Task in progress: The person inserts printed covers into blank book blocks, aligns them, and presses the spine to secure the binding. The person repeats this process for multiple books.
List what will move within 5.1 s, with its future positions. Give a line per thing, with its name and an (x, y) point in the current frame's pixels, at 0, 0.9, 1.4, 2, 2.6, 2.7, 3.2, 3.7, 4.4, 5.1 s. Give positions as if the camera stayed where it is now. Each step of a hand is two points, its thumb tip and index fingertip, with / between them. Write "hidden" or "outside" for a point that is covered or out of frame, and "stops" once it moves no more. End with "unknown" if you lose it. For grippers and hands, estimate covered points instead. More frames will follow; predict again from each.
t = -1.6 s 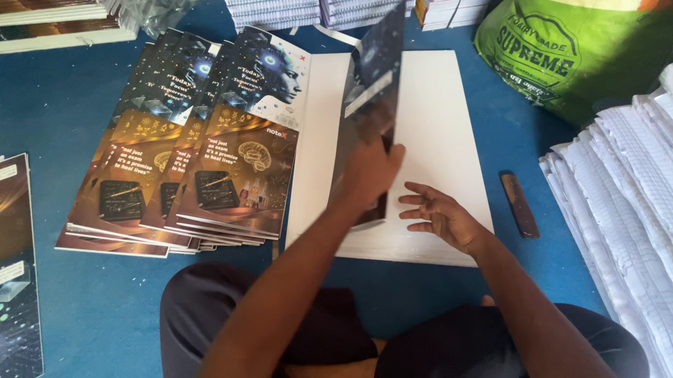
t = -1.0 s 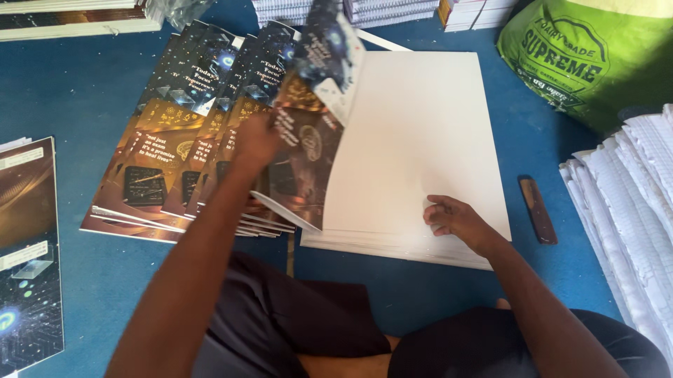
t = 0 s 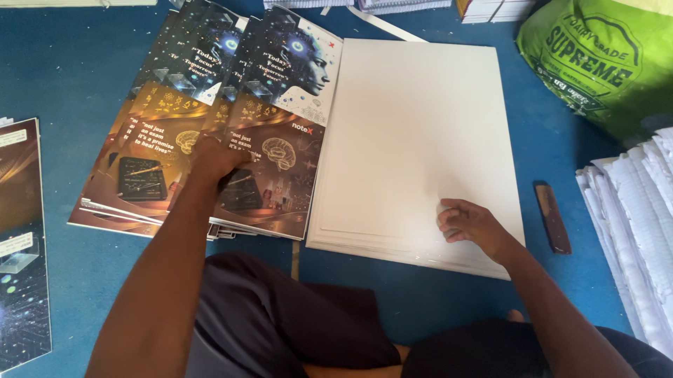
folded printed notebook cover: (276, 128) (181, 99) (170, 101) (184, 104) (173, 100) (172, 98) (198, 113) stops
printed cover sheet with white back: (416, 138) (416, 138) (416, 138) (416, 138) (416, 138) (416, 138) (416, 138) (431, 143) (438, 142) (437, 148)
left hand: (250, 159)/(220, 147) (149, 137)/(125, 127) (155, 156)/(144, 120) (189, 153)/(152, 127) (188, 140)/(138, 115) (185, 133)/(142, 116) (300, 154)/(302, 160) (349, 199)/(340, 187) (341, 186)/(341, 190) (350, 194)/(348, 199)
right hand: (445, 218)/(443, 204) (452, 216)/(446, 204) (452, 216)/(449, 206) (463, 217)/(457, 209) (458, 217)/(452, 209) (458, 217)/(452, 209) (494, 213)/(510, 196) (514, 221)/(529, 231) (546, 207)/(547, 206) (524, 214)/(539, 212)

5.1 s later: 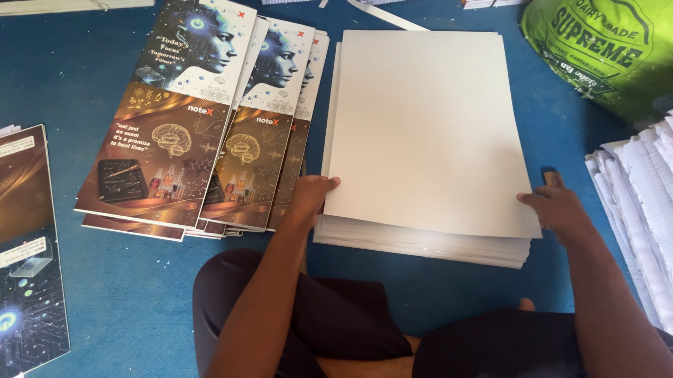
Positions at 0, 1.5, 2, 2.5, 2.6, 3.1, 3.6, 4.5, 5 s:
printed cover sheet with white back: (426, 130) (442, 130) (438, 132) (424, 117) (421, 117) (416, 111) (417, 113) (412, 120) (413, 125)
left hand: (337, 180)/(336, 185) (368, 184)/(359, 161) (361, 186)/(361, 177) (377, 129)/(385, 153) (383, 132)/(382, 151) (386, 140)/(384, 151) (387, 142)/(382, 155) (381, 135)/(361, 133) (378, 138)/(363, 131)
right hand: (518, 195)/(537, 193) (470, 168)/(495, 141) (395, 189)/(420, 150) (377, 204)/(390, 172) (374, 206)/(386, 172) (415, 127)/(422, 112) (421, 113)/(443, 80) (409, 124)/(434, 88) (405, 128)/(433, 92)

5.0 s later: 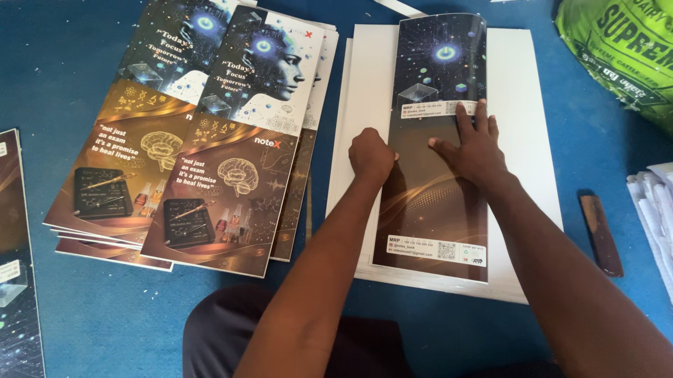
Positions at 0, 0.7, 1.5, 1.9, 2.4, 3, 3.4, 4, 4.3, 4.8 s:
flat brown creasing tool: (600, 234) (600, 234) (600, 234) (600, 234) (600, 234) (601, 231) (602, 229) (546, 160) (473, 156) (484, 146)
left hand: (397, 154)/(379, 147) (394, 156)/(383, 153) (398, 147)/(404, 132) (423, 165)/(409, 128) (421, 192)/(409, 128) (421, 191)/(432, 136) stops
right hand: (428, 146)/(460, 105) (426, 148)/(458, 107) (424, 152)/(457, 111) (428, 152)/(456, 117) (429, 155)/(455, 126) (534, 166)/(537, 152) (593, 203)/(620, 218) (545, 170)/(546, 150) (485, 169)/(469, 144) (494, 166)/(485, 138)

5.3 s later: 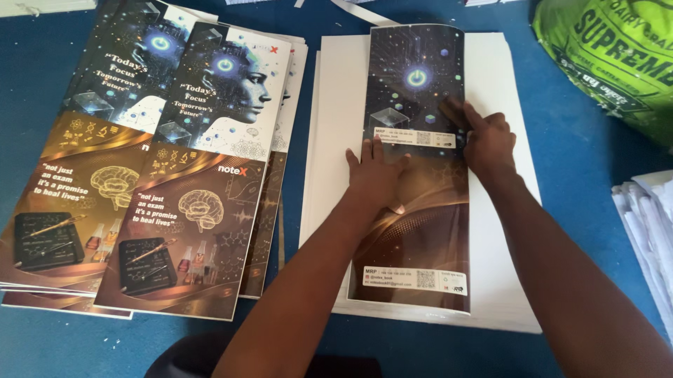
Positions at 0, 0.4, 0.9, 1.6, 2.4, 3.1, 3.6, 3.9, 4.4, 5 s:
flat brown creasing tool: (461, 119) (462, 80) (460, 46) (455, 78) (445, 161) (460, 221) (458, 244) (468, 239) (464, 246) (472, 297)
left hand: (401, 215)/(408, 154) (401, 217)/(409, 155) (399, 213)/(407, 153) (397, 212)/(403, 151) (397, 213)/(403, 147) (397, 213)/(393, 143) (396, 213)/(391, 143) stops
right hand: (475, 136)/(467, 104) (468, 106)/(471, 70) (467, 74)/(471, 35) (469, 95)/(462, 65) (460, 175)/(448, 147) (478, 228)/(464, 198) (478, 253)/(462, 222) (484, 251)/(473, 218) (484, 256)/(468, 227) (490, 303)/(462, 281)

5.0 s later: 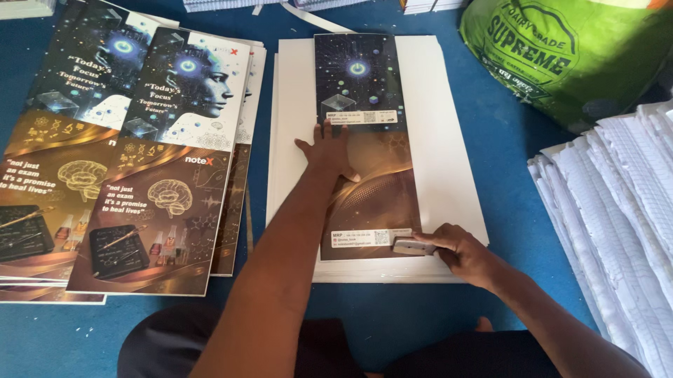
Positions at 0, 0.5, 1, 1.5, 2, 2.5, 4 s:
printed cover sheet with white back: (365, 139) (364, 141) (363, 145) (369, 150) (368, 156) (357, 147) (177, 150)
flat brown creasing tool: (419, 247) (447, 201) (502, 194) (528, 248) stops
left hand: (355, 184)/(344, 125) (350, 187)/(344, 127) (350, 192)/(343, 132) (344, 197)/(339, 198) (421, 227)/(379, 193) (389, 210)/(376, 203) (143, 223)/(119, 202)
right hand: (435, 255)/(411, 237) (452, 219)/(449, 190) (493, 201)/(496, 175) (425, 204)/(422, 198) (432, 187)/(404, 203) (443, 189)/(406, 210) (423, 200)/(399, 220)

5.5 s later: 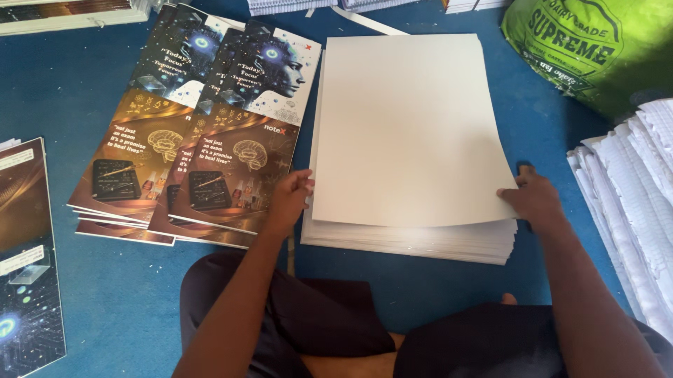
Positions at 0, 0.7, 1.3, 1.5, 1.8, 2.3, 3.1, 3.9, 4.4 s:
white cover sheet: (408, 128) (405, 128) (408, 128) (415, 127) (418, 126) (429, 127) (430, 124) (420, 137) (420, 132)
left hand: (308, 187)/(310, 172) (316, 185)/(315, 192) (316, 188)/(313, 178) (316, 183)/(310, 174) (320, 176)/(317, 167) (339, 174)/(333, 167) (337, 173)/(332, 156) (336, 179)/(328, 158) (336, 163)/(331, 142)
right hand: (500, 193)/(518, 181) (492, 194)/(513, 187) (507, 177)/(508, 172) (513, 179)/(515, 170) (517, 176)/(522, 150) (528, 174)/(537, 155) (528, 182)/(531, 159) (512, 187)/(521, 170) (507, 181)/(526, 178)

